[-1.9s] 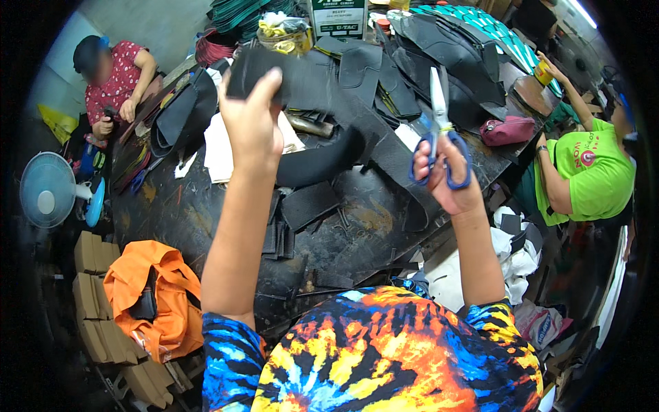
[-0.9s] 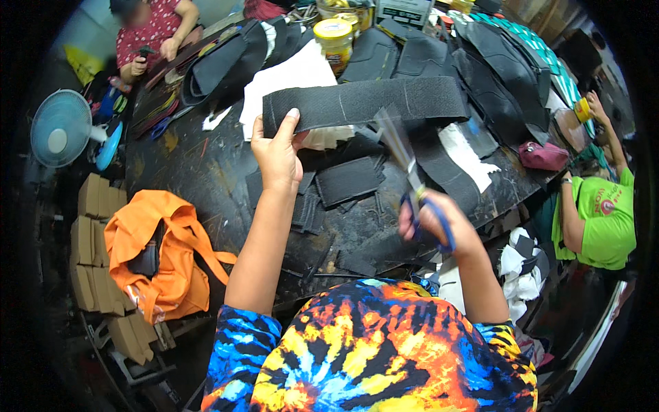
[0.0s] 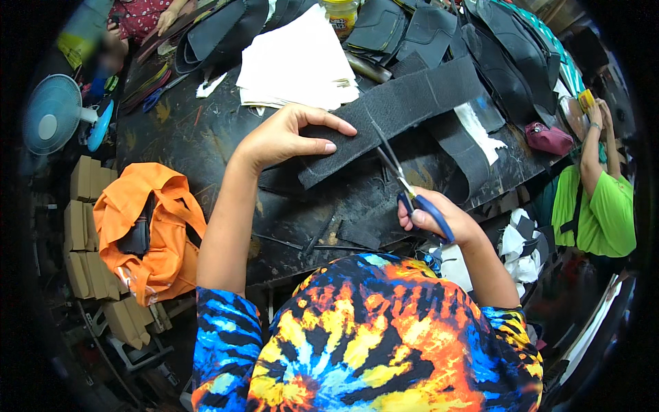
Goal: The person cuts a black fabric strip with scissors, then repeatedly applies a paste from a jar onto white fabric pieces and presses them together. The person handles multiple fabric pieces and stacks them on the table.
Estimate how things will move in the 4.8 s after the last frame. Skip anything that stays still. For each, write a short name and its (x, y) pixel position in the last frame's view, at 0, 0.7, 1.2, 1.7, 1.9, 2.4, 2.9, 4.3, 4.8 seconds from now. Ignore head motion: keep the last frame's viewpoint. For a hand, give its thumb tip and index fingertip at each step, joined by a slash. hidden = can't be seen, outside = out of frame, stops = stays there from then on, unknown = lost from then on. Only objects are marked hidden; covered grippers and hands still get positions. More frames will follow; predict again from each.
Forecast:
blue-handled scissors: (408, 190) (405, 195) (408, 200) (416, 202) (437, 187) (425, 212) (406, 206) (431, 190) (420, 207)
long black fabric strip: (412, 103) (422, 120) (428, 120) (459, 140) (459, 140) (411, 125) (393, 141) (406, 121) (374, 126)
left hand: (335, 154)/(351, 134) (344, 166)/(363, 146) (348, 173)/(364, 155) (272, 150)/(272, 130) (370, 168)/(361, 155) (349, 168)/(365, 143) (338, 185)/(360, 150) (356, 149)/(358, 133) (341, 150)/(351, 133)
right hand: (403, 215)/(406, 216) (399, 223)/(403, 219) (396, 228)/(409, 230) (408, 225)/(416, 230) (433, 210)/(424, 214) (420, 237)/(420, 238) (399, 234)/(404, 232) (425, 209)/(422, 217) (420, 235)/(422, 236)

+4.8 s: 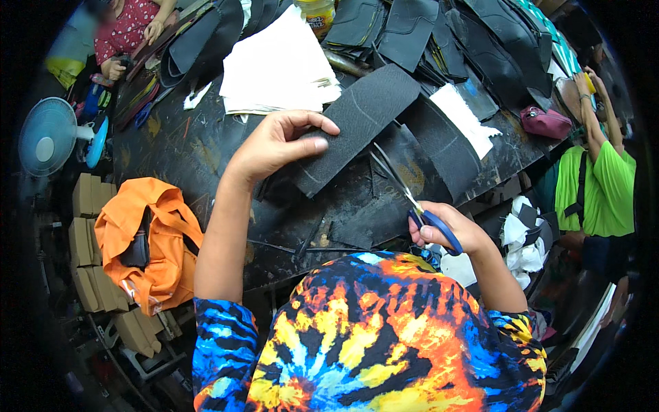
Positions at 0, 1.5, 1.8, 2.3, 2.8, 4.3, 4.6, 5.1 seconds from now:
blue-handled scissors: (413, 203) (394, 183) (387, 178) (419, 202) (429, 199) (408, 206) (410, 209) (490, 174)
long black fabric strip: (357, 124) (353, 140) (354, 143) (377, 114) (353, 132) (347, 180) (347, 178) (258, 142)
left hand: (326, 151)/(335, 132) (327, 169)/(340, 148) (327, 174)/(341, 155) (287, 130)/(285, 118) (345, 145)/(360, 119) (343, 184)/(360, 155) (343, 185)/(362, 159) (251, 141)/(255, 120)
right hand: (413, 231)/(417, 232) (389, 216)/(405, 211) (380, 209)/(399, 208) (416, 229)/(417, 231) (427, 227)/(424, 227) (400, 240)/(406, 230) (398, 237)/(409, 236) (467, 190)/(480, 185)

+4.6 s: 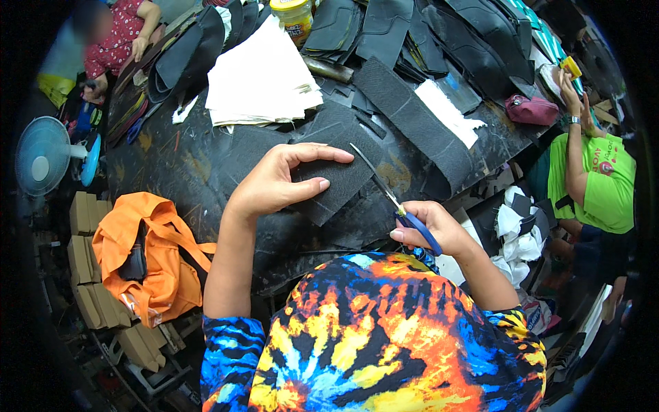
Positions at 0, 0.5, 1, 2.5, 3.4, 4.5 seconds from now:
blue-handled scissors: (398, 207) (477, 165) (479, 127) (418, 156) (350, 174) (378, 179)
long black fabric strip: (332, 180) (244, 151) (244, 157) hidden hidden hidden
shorter black fabric strip: (417, 122) (417, 122) (434, 145) (349, 101) (358, 111) (374, 114)
left hand: (328, 187)/(346, 160) (238, 151)/(241, 130) (401, 119)/(387, 92) (300, 112)/(281, 89) (328, 130)/(300, 106) (249, 147)/(250, 132)
right hand: (388, 236)/(400, 234) (454, 183)/(467, 177) (453, 164)/(457, 150) (417, 187)/(404, 186) (336, 189)/(335, 200) (376, 189)/(367, 212)

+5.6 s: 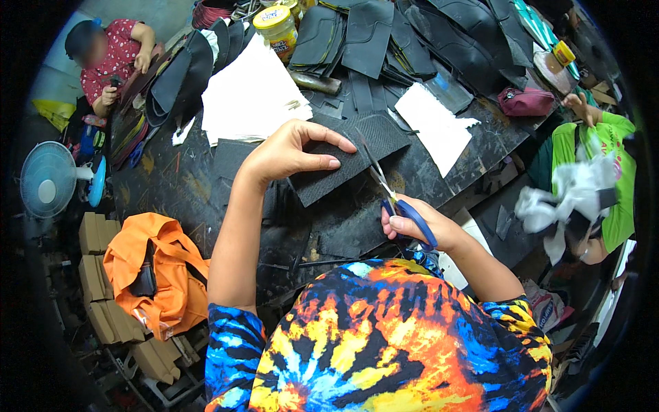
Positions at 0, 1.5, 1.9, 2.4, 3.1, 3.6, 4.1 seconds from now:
blue-handled scissors: (391, 197) (434, 212) (430, 203) (423, 207) (412, 203) (436, 113) (448, 114)
shorter black fabric strip: (350, 158) (376, 152) (363, 166) (366, 177) (314, 186) (238, 176) (238, 176)
black fabric scraps: (335, 242) (335, 242) (335, 242) (335, 242) (335, 242) (335, 242) (372, 206)
left hand: (337, 170)/(350, 150) (363, 158)/(366, 116) (361, 177)/(372, 147) (359, 187)/(375, 159) (316, 188)/(326, 160) (228, 241)/(220, 239) (374, 237)/(380, 209)
right hand: (384, 219)/(387, 223) (422, 239)/(430, 237) (424, 232)/(425, 224) (412, 235)/(422, 233) (405, 227)/(417, 228) (444, 124)/(455, 108) (388, 205)/(382, 197)

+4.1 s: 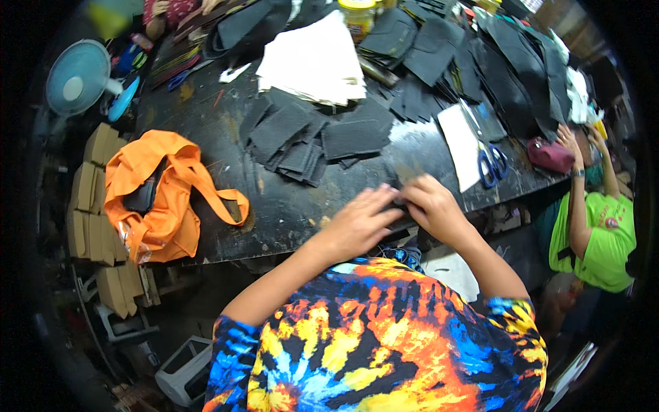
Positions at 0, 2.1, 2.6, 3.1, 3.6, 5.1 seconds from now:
large stack of black fabric pieces: (283, 139) (283, 139) (317, 125) (303, 136) (312, 143) (504, 98)
small stack of black fabric pieces: (356, 134) (356, 134) (381, 143) (381, 143) (348, 106) hidden
black fabric scraps: (396, 201) (411, 214) stops
left hand: (385, 234)/(400, 209) (264, 105)/(239, 86) (323, 149)/(286, 114) (266, 138)/(255, 118) (298, 143)/(275, 121) (348, 201)/(338, 149)
right hand: (409, 208)/(407, 198) (405, 165)/(407, 148) (384, 154)/(392, 117) (392, 153)/(390, 118) (376, 113)/(361, 87) (517, 106)/(510, 89)

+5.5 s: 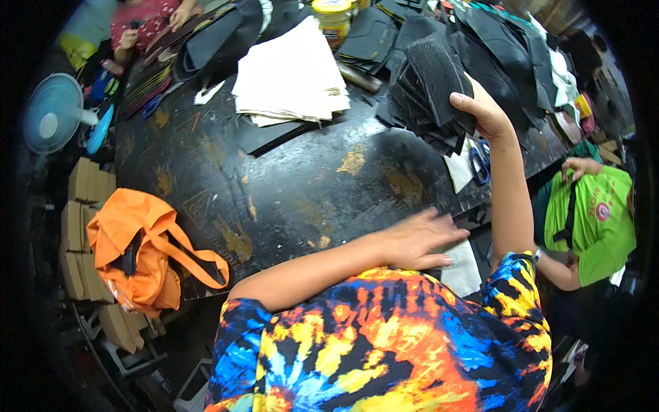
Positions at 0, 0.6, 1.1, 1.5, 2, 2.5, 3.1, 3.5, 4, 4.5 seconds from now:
large stack of black fabric pieces: (430, 93) (453, 73) (447, 88) (458, 93) (422, 103) (414, 95) (369, 109) stops
glass jar with yellow label: (333, 22) (333, 22) (333, 22) (333, 22) (333, 22) (333, 22) (333, 23) outside (351, 168) (354, 133)
yellow jar lid: (332, 5) (332, 5) (332, 5) (332, 5) (332, 5) (332, 5) (328, 6) outside (355, 142) (478, 182)
left hand: (443, 265)/(461, 229) (344, 186)/(311, 141) (412, 245)/(426, 209) (337, 256)/(321, 204) (419, 160)/(450, 120) (443, 156)/(453, 104) (374, 166)/(375, 121) (305, 117)/(237, 71) (398, 192)/(372, 123) (376, 162)/(341, 108)
right hand: (454, 95)/(441, 70) (485, 72)/(461, 66) (475, 95)/(454, 81) (482, 93)/(460, 85) (445, 104)/(455, 78) (426, 77)/(427, 56) (331, 31)/outside outside (361, 163)/(354, 98) (480, 216)/(485, 147)

